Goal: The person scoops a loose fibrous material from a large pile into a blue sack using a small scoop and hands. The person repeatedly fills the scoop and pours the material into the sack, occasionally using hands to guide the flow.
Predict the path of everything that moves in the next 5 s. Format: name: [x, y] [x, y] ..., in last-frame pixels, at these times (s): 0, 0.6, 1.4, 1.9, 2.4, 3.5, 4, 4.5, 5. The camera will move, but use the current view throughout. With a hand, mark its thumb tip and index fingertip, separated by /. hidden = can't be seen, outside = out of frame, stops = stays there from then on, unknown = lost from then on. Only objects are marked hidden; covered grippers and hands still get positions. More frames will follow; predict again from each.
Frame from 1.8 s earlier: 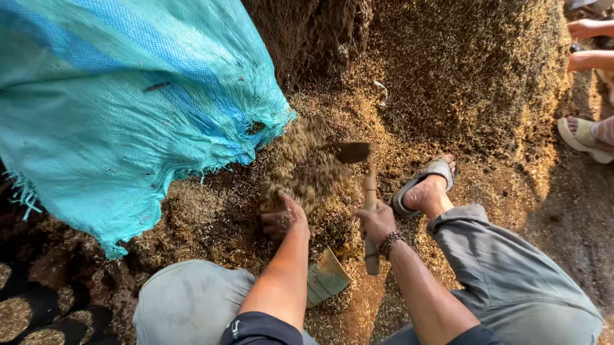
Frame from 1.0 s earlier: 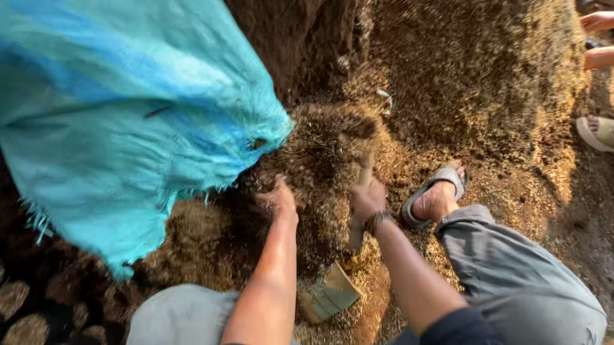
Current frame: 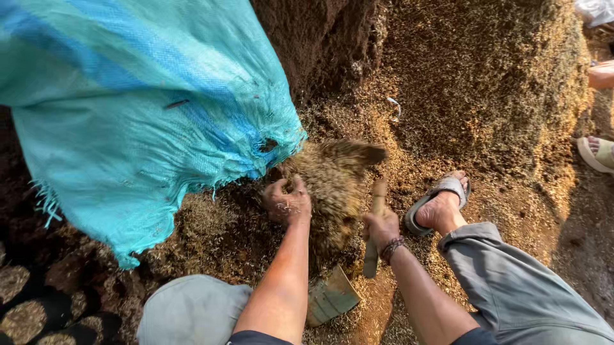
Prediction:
small wooden-handled hoe: [379, 195] [375, 153] [346, 207] [342, 194] [273, 204] [260, 155] [327, 200] [364, 188] [387, 199]
blue woven sack: [146, 113] [146, 113] [146, 113] [137, 111] [128, 78] [41, 60] [122, 103] [162, 94] [162, 94]
left hand: [297, 176]/[279, 182] [282, 171]/[266, 183] [278, 196]/[267, 214] [258, 144]/[262, 158] [259, 75]/[252, 64] [261, 96]/[263, 105] [277, 150]/[273, 174] [295, 177]/[285, 186] [310, 169]/[290, 180]
right hand: [364, 214]/[367, 215] [349, 186]/[349, 189] [339, 223]/[338, 227] [339, 213]/[342, 207] [297, 202]/[291, 192] [265, 166]/[261, 142] [339, 204]/[340, 196] [356, 199]/[357, 204] [367, 208]/[368, 212]

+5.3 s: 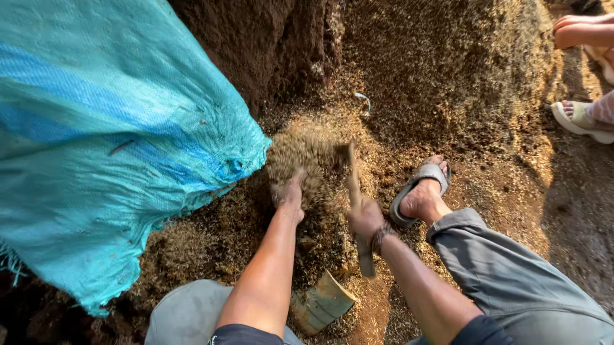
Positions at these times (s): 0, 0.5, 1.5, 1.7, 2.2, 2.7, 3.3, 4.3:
small wooden-handled hoe: [354, 190] [356, 194] [355, 184] [367, 188] [332, 225] [320, 179] [357, 197] [372, 266]
left hand: [300, 172]/[282, 185] [285, 201]/[275, 213] [280, 193]/[257, 204] [265, 200]/[244, 222] [283, 177]/[266, 196] [270, 192]/[236, 206] [298, 168]/[297, 165] [317, 215]/[296, 237]
right hand: [353, 206]/[350, 211] [350, 215]/[355, 214] [349, 193]/[353, 192] [359, 214]/[364, 212] [327, 243]/[331, 243] [324, 203]/[327, 198] [353, 219]/[355, 217] [360, 271]/[354, 271]

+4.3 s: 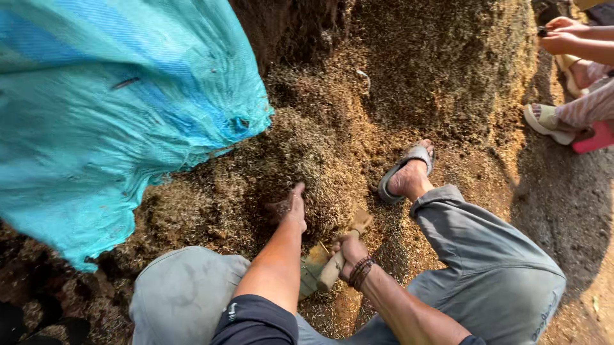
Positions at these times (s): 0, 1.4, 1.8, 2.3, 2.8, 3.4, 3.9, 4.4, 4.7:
small wooden-handled hoe: [353, 233] [390, 179] [337, 166] [357, 170] [331, 210] [339, 180] [333, 185] [378, 195] [335, 197]
left hand: [303, 182]/[279, 204] [260, 162]/[246, 179] [272, 170]/[272, 178] [261, 169]/[229, 195] [290, 164]/[269, 182] [254, 158]/[218, 175] [283, 167]/[247, 183] [279, 167]/[251, 190] [280, 170]/[276, 181]
right hand: [341, 238]/[336, 237] [358, 188]/[360, 190] [329, 193]/[330, 186] [340, 196]/[345, 195] [322, 215]/[319, 217] [333, 200]/[338, 197] [324, 202]/[326, 201] [344, 200]/[347, 201] [324, 212]/[325, 211]

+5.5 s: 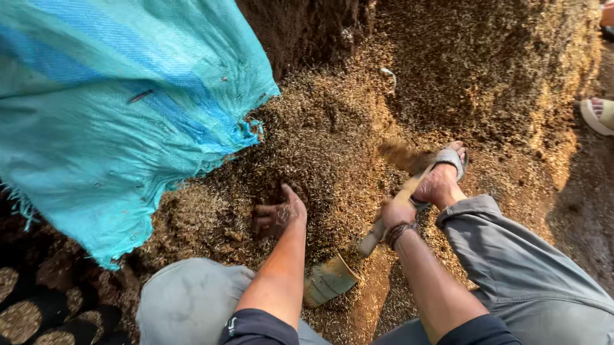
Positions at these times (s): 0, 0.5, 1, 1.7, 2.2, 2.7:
small wooden-handled hoe: [408, 189] [412, 218] [355, 275] [404, 219] [419, 188] [511, 147]
greenish plastic scoop: [329, 281] [329, 281] [329, 281] [329, 281] [329, 281] [340, 286]
left hand: [286, 183]/[256, 206] [303, 183]/[281, 207] [307, 193]/[288, 221] [283, 187]/[268, 215] [308, 185]/[293, 195] [335, 273]/[347, 255]
right hand: [382, 206]/[380, 205] [395, 232]/[387, 236] [354, 266]/[348, 267] [379, 227]/[379, 228] [403, 213]/[411, 204] [500, 192]/[517, 177]

